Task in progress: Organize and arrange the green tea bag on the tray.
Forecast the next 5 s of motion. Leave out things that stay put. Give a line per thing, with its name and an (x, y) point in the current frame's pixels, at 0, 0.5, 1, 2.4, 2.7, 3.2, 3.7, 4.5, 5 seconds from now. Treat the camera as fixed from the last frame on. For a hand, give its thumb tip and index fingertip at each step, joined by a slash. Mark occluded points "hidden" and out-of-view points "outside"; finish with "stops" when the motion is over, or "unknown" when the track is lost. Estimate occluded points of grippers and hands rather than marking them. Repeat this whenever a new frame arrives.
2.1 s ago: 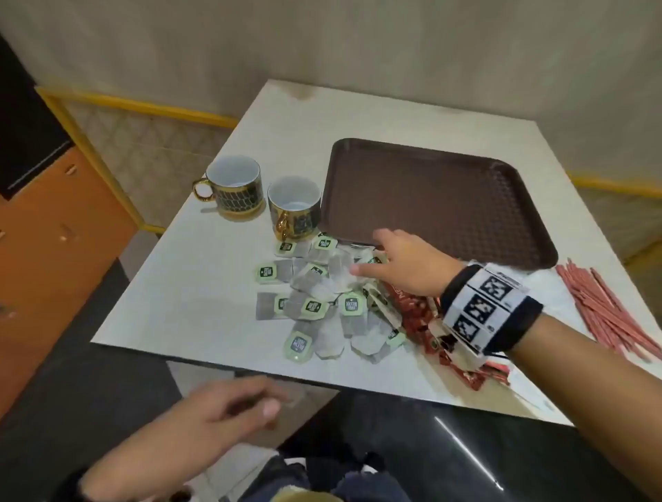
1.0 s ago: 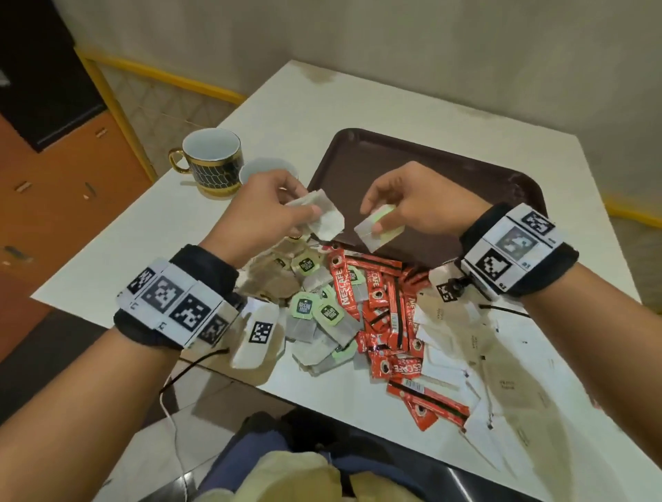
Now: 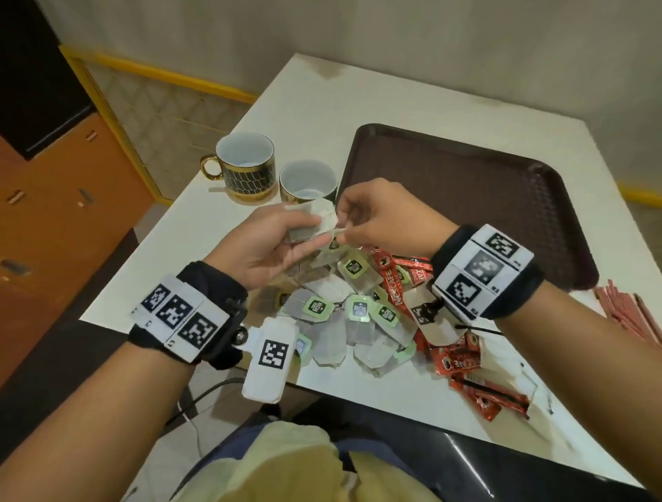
bunch of green tea bags: (313, 220) (292, 238) (237, 214) (239, 220) (223, 222) (215, 228) (211, 230) (185, 241) (194, 232)
left hand: (320, 217)/(329, 209) (285, 190)/(323, 208) (248, 209)/(250, 198) (246, 209)/(264, 201) (229, 213)/(241, 200) (217, 212)/(232, 206) (212, 214)/(227, 207) (184, 223)/(197, 209) (190, 214)/(207, 202)
right hand: (339, 237)/(342, 228) (304, 218)/(308, 217) (321, 294)/(325, 254) (316, 257)/(300, 240) (309, 277)/(279, 250) (309, 248)/(305, 247) (320, 282)/(316, 257) (280, 263)/(268, 241) (297, 313)/(271, 290)

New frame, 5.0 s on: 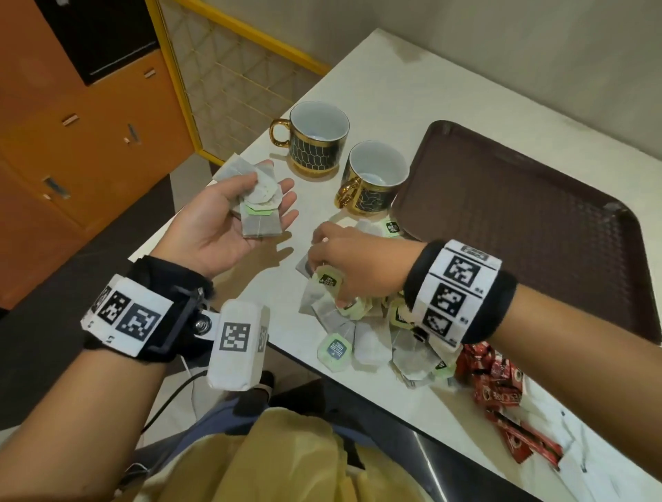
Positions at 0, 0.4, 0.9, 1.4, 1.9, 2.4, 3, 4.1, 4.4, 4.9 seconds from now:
bunch of green tea bags: (255, 197) (283, 188) (455, 229) (493, 238) (467, 206) (457, 197) (473, 204) (470, 192) (464, 192) (481, 159)
green-tagged tea bag: hidden hidden hidden hidden (480, 218) (475, 210) (519, 145) (459, 126) stops
green-tagged tea bag: hidden hidden (463, 233) (523, 253) (561, 216) (490, 231) (548, 146) (475, 137) (471, 137) (489, 127)
left hand: (257, 178)/(274, 169) (284, 161)/(299, 141) (461, 174)/(491, 200) (524, 242)/(531, 232) (497, 201)/(497, 192) (500, 188)/(493, 185) (501, 197)/(506, 180) (497, 189)/(490, 179) (491, 182)/(479, 178) (505, 142)/(504, 145)
right hand: (339, 303)/(316, 273) (343, 291)/(332, 264) (475, 226)/(474, 193) (529, 249)/(539, 232) (576, 220)/(579, 206) (501, 223)/(510, 212) (549, 146)/(547, 135) (480, 141)/(476, 127) (469, 138)/(476, 120) (517, 147)/(509, 156)

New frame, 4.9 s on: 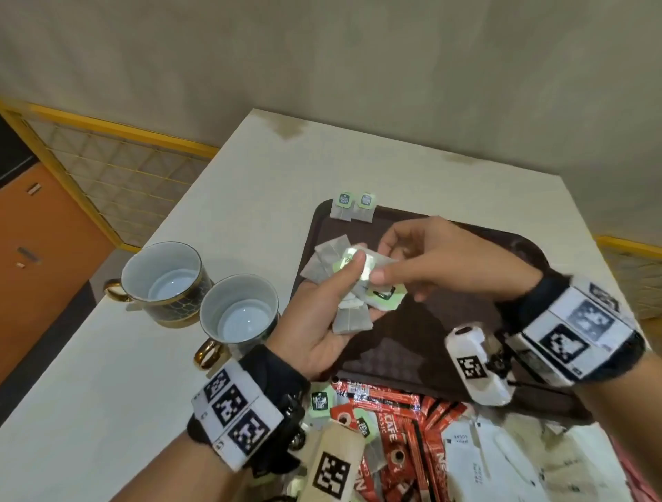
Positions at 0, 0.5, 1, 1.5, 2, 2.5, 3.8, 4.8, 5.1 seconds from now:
bunch of green tea bags: (346, 279) (337, 283) (337, 290) (339, 297) (357, 300) (360, 306) (338, 311) stops
green-tagged tea bag: hidden (435, 249) (425, 300) (431, 288) (450, 283) (402, 295) (366, 215) (360, 211) (357, 221)
green-tagged tea bag: (383, 293) (378, 272) (375, 266) (388, 290) (389, 276) (382, 279) (340, 210) stops
left hand: (364, 259)/(373, 248) (368, 273)/(366, 248) (370, 277)/(361, 254) (378, 273)/(373, 269) (397, 295)/(395, 267) (401, 306)/(400, 273) (370, 303)/(369, 288) stops
right hand: (371, 274)/(377, 266) (441, 262)/(434, 243) (406, 301)/(400, 281) (416, 303)/(409, 280) (440, 293)/(432, 268) (403, 311)/(410, 277) (365, 214)/(370, 204) (354, 209)/(369, 193) (334, 219)/(347, 180)

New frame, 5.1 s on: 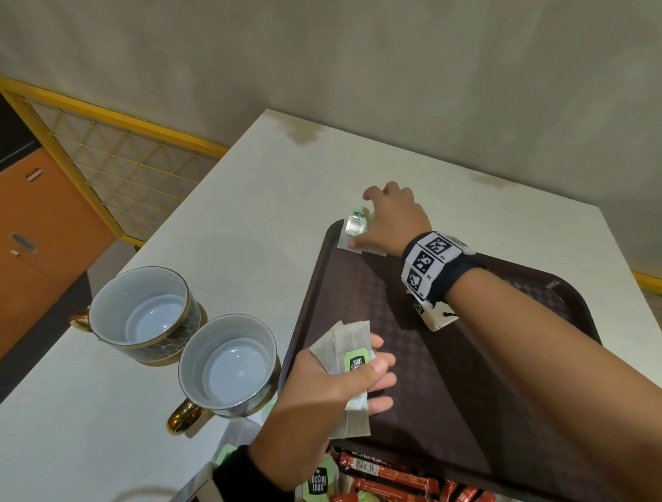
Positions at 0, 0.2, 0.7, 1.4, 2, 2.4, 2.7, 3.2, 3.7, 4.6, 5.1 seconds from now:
bunch of green tea bags: (348, 373) (345, 372) (353, 373) (352, 377) (351, 379) (349, 378) (348, 380) (360, 345) (382, 386) (365, 429) (342, 397)
green-tagged tea bag: (373, 246) (373, 246) (379, 235) (378, 232) (377, 233) (377, 233) (379, 236) (382, 240) stops
green-tagged tea bag: hidden hidden hidden hidden hidden hidden hidden (366, 326) (459, 341) (439, 422) (545, 444)
left hand: (390, 374)/(387, 348) (387, 373)/(385, 345) (395, 369)/(392, 349) (395, 379)/(392, 351) (396, 378)/(391, 353) (396, 374)/(390, 351) (387, 363)/(386, 345) (371, 323)/(392, 315) (415, 363)/(437, 348) (405, 356)/(423, 383) (400, 375)/(393, 343)
right hand: (347, 242)/(365, 199) (347, 238)/(362, 203) (371, 254)/(392, 211) (372, 249)/(382, 217) (367, 251)/(384, 224) (366, 249)/(383, 207) (350, 243)/(354, 198) (385, 245)/(387, 223) (446, 320)/(452, 320) (456, 434)/(434, 410) (572, 441)/(578, 431)

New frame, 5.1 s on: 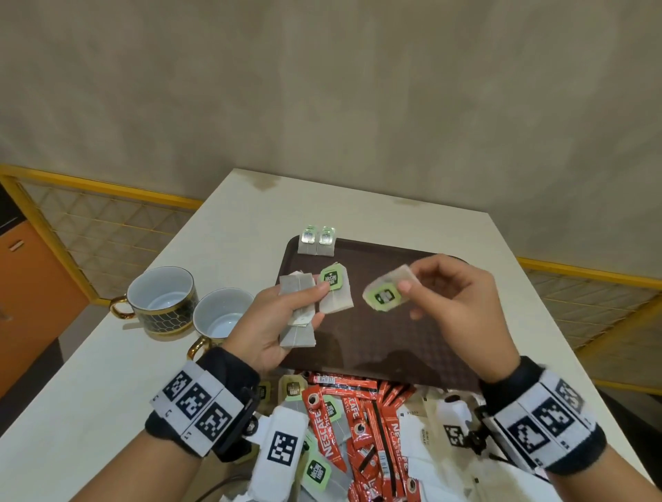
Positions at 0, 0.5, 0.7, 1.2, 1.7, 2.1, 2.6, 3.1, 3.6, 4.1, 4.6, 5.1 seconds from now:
bunch of green tea bags: (298, 308) (311, 316) (309, 318) (309, 321) (306, 317) (299, 308) (301, 322) (303, 327) (304, 333) (308, 338) stops
green-tagged tea bag: (390, 289) (348, 295) (339, 299) (352, 308) (348, 306) (341, 291) (312, 242) (313, 237) (324, 243) (324, 241) hidden hidden
green-tagged tea bag: (334, 288) (338, 296) (338, 299) (340, 307) (340, 306) (334, 292) (308, 245) (308, 241) (306, 244) (306, 244) (304, 247) (302, 242)
left hand: (326, 284)/(325, 277) (336, 289)/(333, 278) (340, 300)/(329, 284) (337, 305)/(335, 294) (334, 292)/(333, 287) (328, 293)/(323, 281) (332, 305)/(333, 294) (334, 313)/(335, 304) (334, 321)/(335, 310) (338, 326)/(338, 316) (331, 324)/(336, 317) (332, 327)/(337, 321)
right hand: (400, 283)/(401, 278) (354, 302)/(351, 297) (342, 308)/(352, 305) (354, 295)/(350, 287) (351, 292)/(351, 292) (345, 281)/(347, 278) (318, 242)/(318, 235) (318, 235)/(320, 231) (328, 242)/(330, 236) (325, 254)/(328, 241) (307, 254)/(298, 234) (298, 255)/(300, 229)

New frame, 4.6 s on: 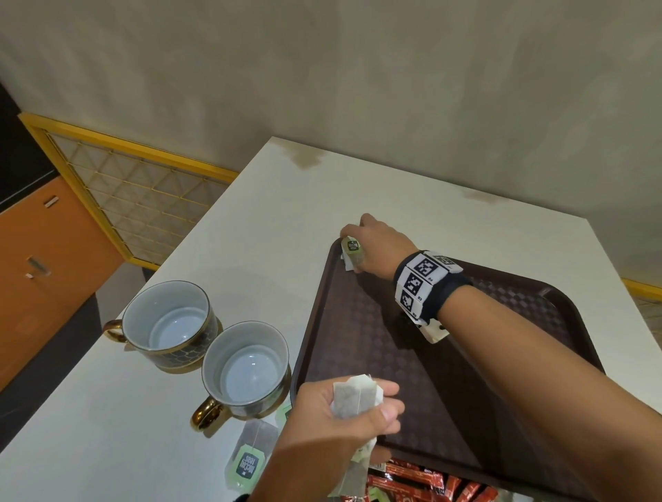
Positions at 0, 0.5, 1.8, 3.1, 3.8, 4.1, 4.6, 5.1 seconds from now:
bunch of green tea bags: (356, 424) (356, 426) (352, 433) (374, 359) (387, 399) (398, 404) (386, 402) (358, 351)
green-tagged tea bag: hidden hidden hidden (377, 389) (401, 414) (419, 433) (446, 397) (439, 392)
left hand: (397, 415)/(400, 393) (397, 416)/(400, 396) (395, 415)/(398, 401) (386, 344)/(402, 328) (379, 350)/(410, 358) (414, 404)/(423, 382) (399, 398)/(417, 382) (385, 352)/(371, 330)
right hand: (355, 262)/(345, 234) (343, 263)/(348, 229) (378, 271)/(400, 252) (415, 308)/(424, 316) (425, 422)/(412, 407) (466, 421)/(432, 428) (448, 392)/(444, 371) (442, 374)/(434, 362)

